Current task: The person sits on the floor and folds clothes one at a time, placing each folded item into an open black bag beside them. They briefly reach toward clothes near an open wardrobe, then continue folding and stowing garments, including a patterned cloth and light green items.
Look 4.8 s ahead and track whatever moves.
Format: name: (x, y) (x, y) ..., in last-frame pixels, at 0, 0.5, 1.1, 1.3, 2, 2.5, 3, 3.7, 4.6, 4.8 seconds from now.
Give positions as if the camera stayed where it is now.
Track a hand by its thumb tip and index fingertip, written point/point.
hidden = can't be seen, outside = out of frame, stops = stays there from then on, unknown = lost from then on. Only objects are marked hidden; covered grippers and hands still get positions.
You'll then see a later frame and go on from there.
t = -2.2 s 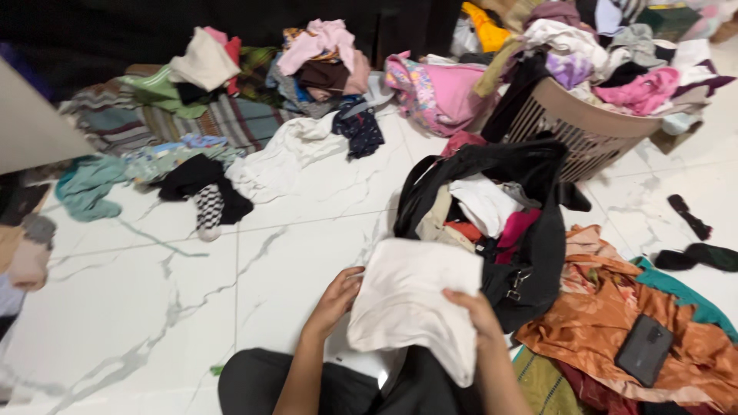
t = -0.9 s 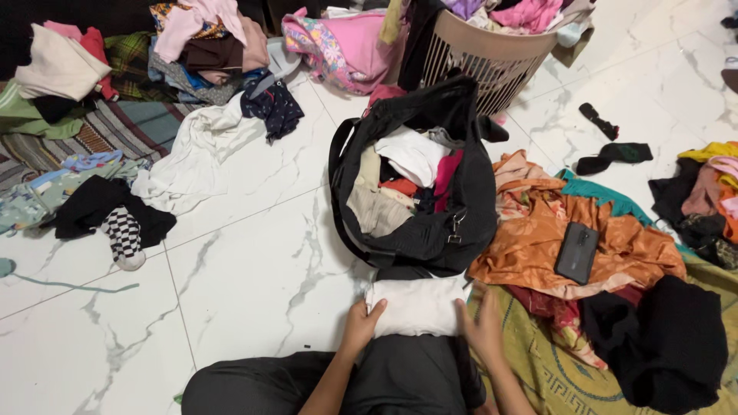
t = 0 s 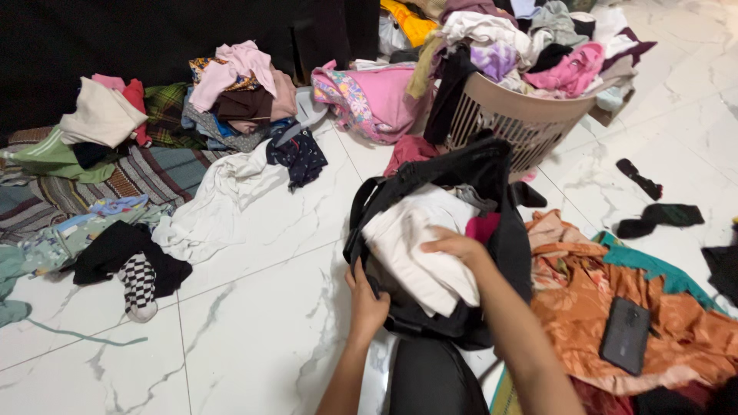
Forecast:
folded white cloth: (417, 254) (390, 245) (394, 255) (404, 264) (403, 267) (403, 267) (403, 267) (403, 267) hidden hidden
black duffel bag: (441, 244) (437, 237) (436, 242) (437, 243) (438, 247) (424, 284) (431, 268) (447, 230) stops
left hand: (384, 290)/(355, 255) (391, 284)/(361, 246) (389, 283)/(361, 244) (380, 271)/(359, 243) (402, 289)/(374, 279) (430, 263)/(424, 250) (431, 262)/(422, 253) (246, 313)/(239, 308) (218, 291)/(197, 290) (185, 308)/(148, 307)
right hand: (423, 247)/(418, 235) (393, 282)/(380, 246) (388, 291)/(377, 270) (430, 293)/(435, 294) (495, 200)/(535, 172) (458, 293)/(451, 285) (470, 274)/(466, 265) (290, 355)/(281, 333) (242, 271)/(240, 262) (225, 268)/(219, 255)

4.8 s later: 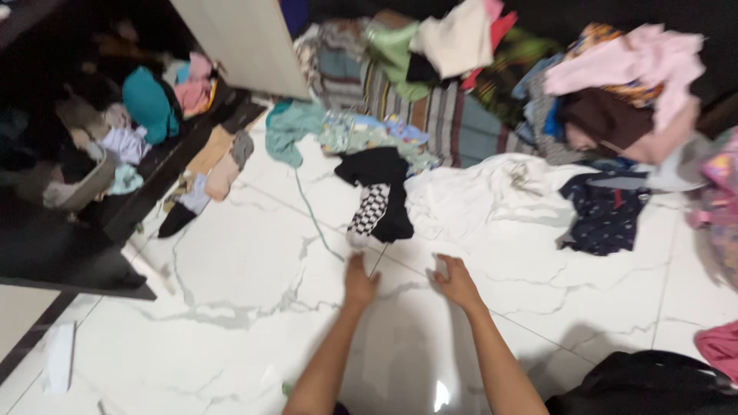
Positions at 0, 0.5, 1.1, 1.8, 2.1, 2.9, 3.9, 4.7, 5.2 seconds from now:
checkered sock: (369, 213) (369, 213) (369, 213) (369, 213) (381, 217) (257, 199) (248, 222) hidden hidden
bunch of assorted socks: (208, 175) (208, 175) (208, 175) (208, 175) (208, 175) (208, 175) (216, 176) (91, 114) (94, 102)
light green garment with strap: (293, 130) (293, 130) (293, 130) (293, 130) (293, 130) (293, 130) (293, 130) (293, 130) (315, 143)
left hand: (380, 269)/(361, 246) (374, 295)/(355, 264) (375, 266)/(368, 246) (332, 244)/(319, 239) (302, 269)/(270, 256) (307, 280)/(252, 260) stops
right hand: (435, 273)/(439, 255) (397, 236)/(395, 205) (395, 233)/(396, 204) (395, 211)/(393, 189) (388, 199)/(373, 191) (242, 180)/(237, 177) (223, 209)/(212, 188) (234, 152)/(213, 123) (342, 141)/(339, 132)

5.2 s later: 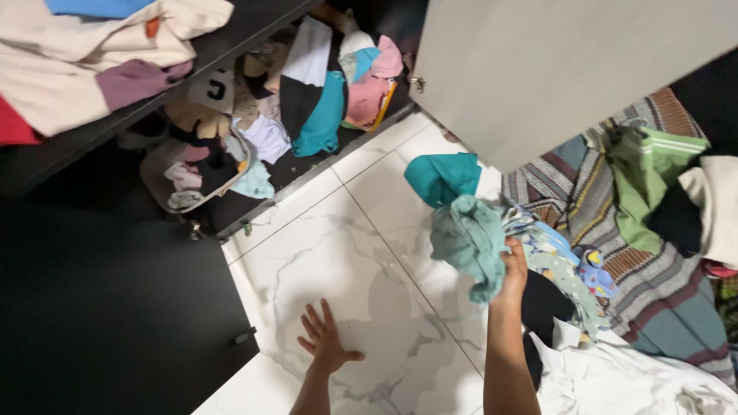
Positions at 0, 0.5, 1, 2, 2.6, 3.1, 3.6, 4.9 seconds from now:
light green garment with strap: (470, 240) (463, 264) (431, 267) (425, 200) outside stops
teal cloth cap: (442, 178) (442, 178) (382, 242) (371, 60) stops
cream shorts with brown print: hidden hidden hidden hidden hidden (510, 145) hidden (448, 189)
pale green printed garment: (559, 267) (559, 267) (559, 267) (559, 267) (551, 354) outside outside outside
right hand: (501, 256)/(505, 243) (462, 240)/(470, 225) (407, 261)/(403, 253) (449, 185)/(487, 170) (493, 341)/(519, 324) (546, 402)/outside outside (446, 206)/(448, 207)

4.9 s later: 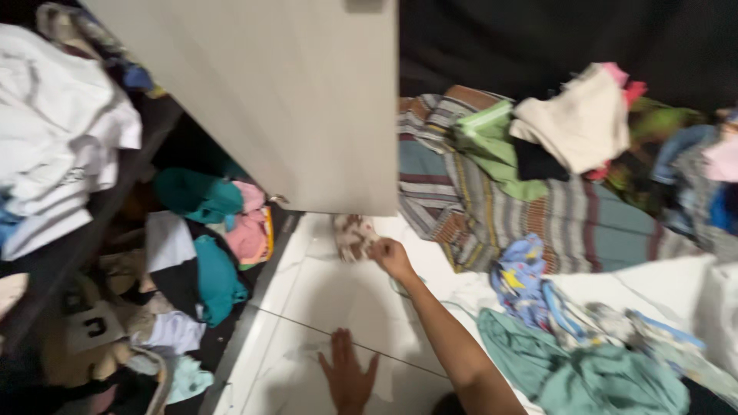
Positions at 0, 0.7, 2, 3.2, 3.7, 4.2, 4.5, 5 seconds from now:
cream shorts with brown print: (356, 237) outside outside outside outside outside outside outside
left hand: (376, 353)/(343, 328) outside/(600, 373) outside outside outside outside outside outside
right hand: (370, 247)/(373, 245) outside/(690, 404) outside outside outside outside outside outside

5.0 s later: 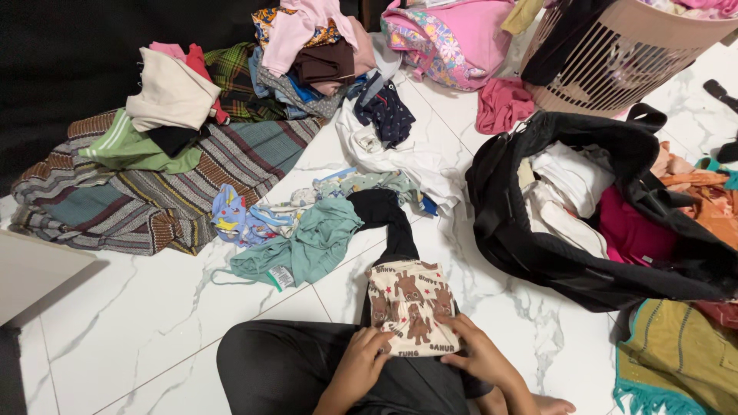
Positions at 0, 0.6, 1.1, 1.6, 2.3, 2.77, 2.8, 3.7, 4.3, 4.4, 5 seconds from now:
black duffel bag: (600, 213) (600, 213) (600, 213) (600, 213) (600, 213) (600, 213) (600, 213) (600, 213) (600, 213) (600, 213) (563, 224)
cream shorts with brown print: (412, 309) (412, 278) (369, 287) (371, 259) (391, 181) (392, 182) (393, 182) (402, 181) (504, 200) (560, 198) (575, 218)
left hand: (390, 355)/(392, 336) (368, 280)/(362, 278) (368, 281)/(369, 272) (376, 259)/(357, 233) (365, 186)/(359, 177) (368, 191)/(361, 180) (368, 191)/(361, 180) (368, 187)/(372, 185) (457, 205)/(456, 193) (507, 217)/(499, 195) (565, 275)/(578, 278)
right hand: (445, 356)/(436, 319) (436, 271)/(430, 276) (400, 294)/(387, 292) (393, 254)/(376, 250) (398, 183)/(393, 178) (399, 180)/(388, 176) (399, 179)/(388, 176) (411, 183)/(404, 174) (512, 194)/(502, 181) (572, 191)/(562, 177) (576, 203)/(567, 200)

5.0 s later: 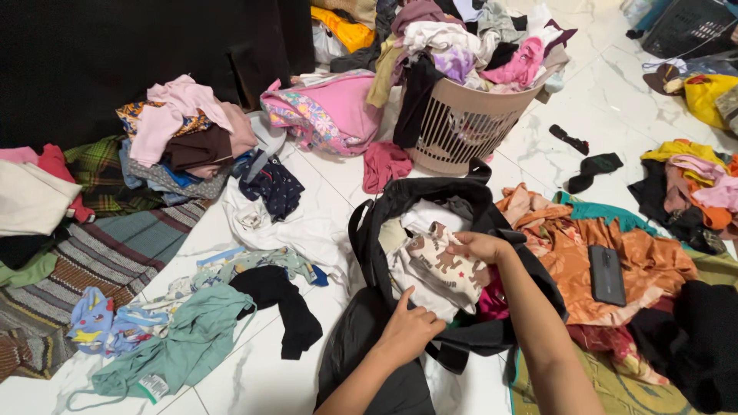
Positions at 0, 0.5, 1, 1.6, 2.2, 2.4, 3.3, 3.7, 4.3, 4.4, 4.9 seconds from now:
cream shorts with brown print: (445, 265) (437, 251) (458, 256) (433, 263) stops
small black garment: (283, 302) (283, 302) (283, 302) (277, 297) (269, 309) (272, 316) (270, 313) (270, 313) (266, 311) (274, 303) (247, 292)
left hand: (427, 326)/(438, 327) (435, 332)/(441, 323) (410, 336)/(409, 317) (318, 336)/(299, 317) (315, 354)/(317, 346) (263, 326)/(277, 324) (276, 319)/(251, 298) (240, 317)/(225, 293) (260, 308)/(241, 284) (261, 302)/(245, 286) (194, 291)/(184, 283)
right hand: (443, 251)/(440, 249) (440, 261)/(435, 244) (422, 257)/(427, 240) (377, 268)/(378, 239) (289, 318)/(290, 300) (298, 329)/(290, 314) (272, 302)/(270, 291) (276, 274)/(273, 266) (264, 270)/(260, 260) (267, 268)/(262, 257) (309, 240)/(306, 228)

